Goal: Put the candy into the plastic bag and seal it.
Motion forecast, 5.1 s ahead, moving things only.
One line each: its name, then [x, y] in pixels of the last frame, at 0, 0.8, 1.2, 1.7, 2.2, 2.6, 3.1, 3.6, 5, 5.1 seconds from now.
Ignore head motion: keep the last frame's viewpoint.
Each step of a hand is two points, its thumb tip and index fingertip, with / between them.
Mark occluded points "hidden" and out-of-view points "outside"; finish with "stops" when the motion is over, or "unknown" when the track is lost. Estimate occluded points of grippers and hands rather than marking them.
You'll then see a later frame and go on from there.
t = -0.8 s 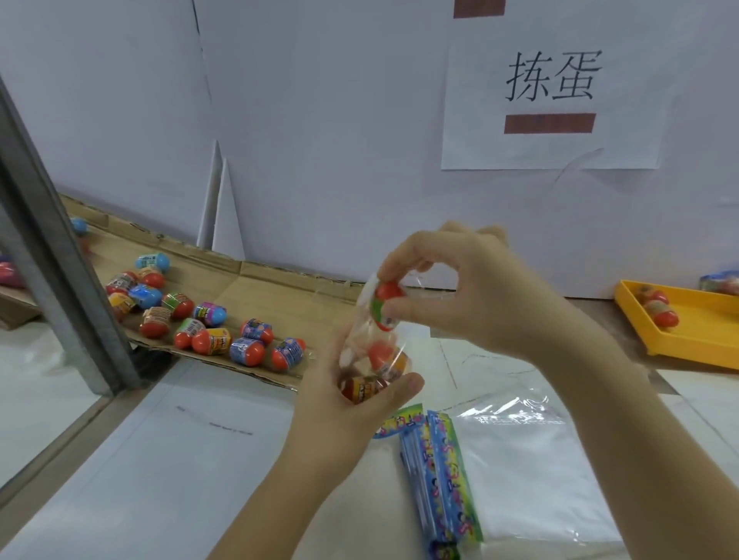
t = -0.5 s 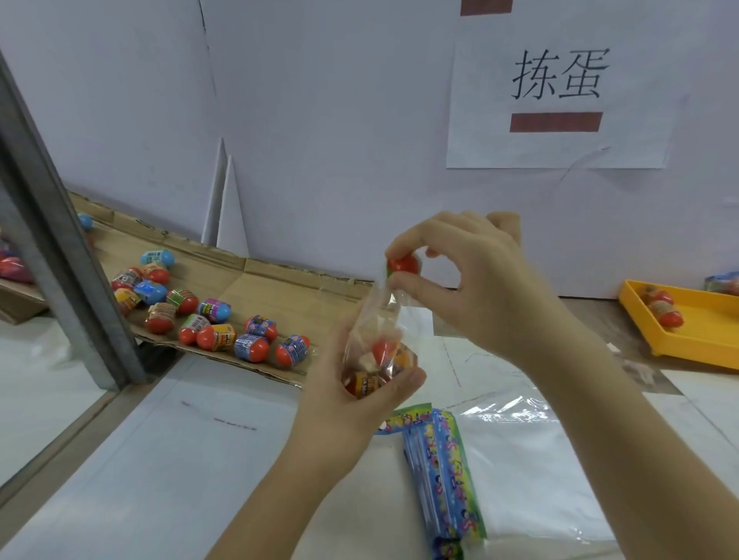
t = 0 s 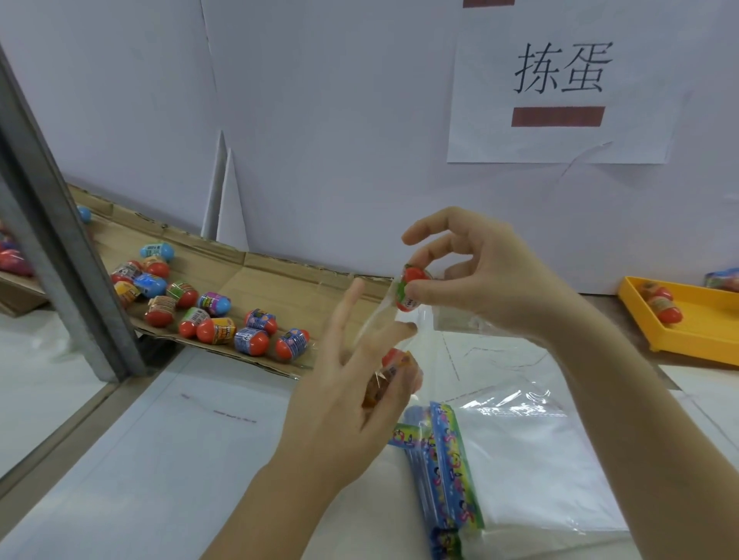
clear plastic bag with colorful header: [398, 360] [414, 373] [381, 380] [347, 346] [316, 321] [375, 341] [384, 354] [383, 339] [392, 392] [390, 390]
red candy egg with green label: [410, 288] [406, 306] [373, 368] [340, 343] [298, 323] [360, 350] [365, 357] [354, 339] [375, 381] [372, 387]
red candy egg with blue label: [292, 344] [292, 344] [292, 344] [322, 314] [362, 275] [404, 234] [396, 308] [381, 293] [394, 362] [391, 364]
thin clear adhesive backing strip: hidden hidden hidden hidden hidden hidden hidden hidden [365, 304] [389, 298]
left hand: [417, 368]/[423, 308] [375, 339]/[386, 331] [351, 322]/[375, 318] [368, 327]/[353, 300] [374, 338]/[317, 273] [414, 386]/[379, 285] [429, 368]/[406, 304] [404, 324]/[383, 270] [356, 327]/[361, 284] [347, 321]/[358, 290]
right hand: [403, 289]/[401, 242] [402, 312]/[392, 287] [380, 302]/[391, 205] [370, 268]/[358, 273] [336, 296]/[330, 311] [393, 231]/[386, 216] [385, 261]/[358, 317] [383, 297]/[373, 278] [384, 270]/[383, 287] [421, 260]/[421, 261]

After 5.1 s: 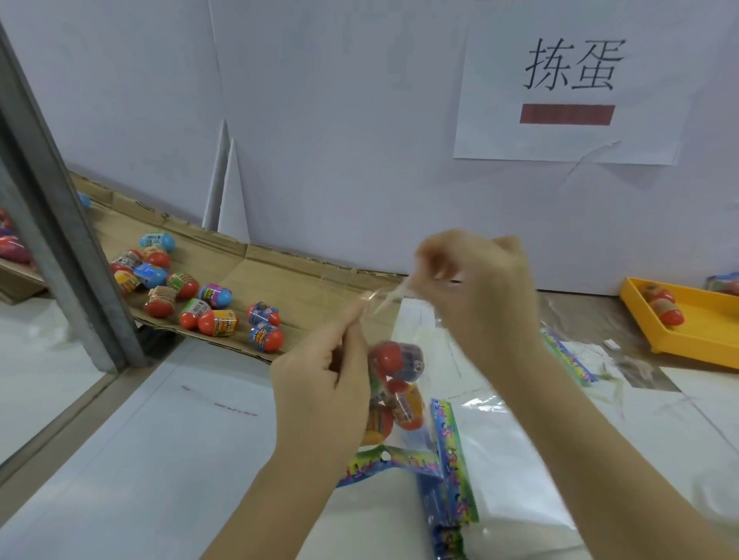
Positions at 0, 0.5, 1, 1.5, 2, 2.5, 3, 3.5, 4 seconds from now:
clear plastic bag with colorful header: [395, 387] [368, 373] [371, 374] [378, 377] [398, 389] [415, 380] [443, 387] stops
red candy egg with green label: [376, 383] [349, 370] [352, 373] [357, 375] [374, 383] [389, 368] [411, 366] [410, 374] [415, 376]
red candy egg with blue label: [397, 360] [371, 344] [375, 346] [382, 347] [403, 353] [421, 343] [451, 334] [456, 340] [459, 341]
thin clear adhesive backing strip: [395, 293] [523, 267] hidden hidden hidden hidden hidden hidden hidden
left hand: [352, 316]/[365, 285] [322, 311]/[329, 287] [325, 312]/[330, 286] [326, 312]/[333, 284] [344, 315]/[353, 288] [382, 330]/[394, 314] [386, 324]/[407, 314] [382, 339]/[371, 366] [448, 365]/[384, 361]
right hand: [428, 256]/[428, 257] [487, 315]/[494, 319] [526, 242]/[507, 217] [506, 275]/[488, 274] [452, 312]/[444, 284] [428, 331]/[421, 324] [477, 320]/[475, 310] [480, 331]/[502, 341] [487, 328]/[501, 340]

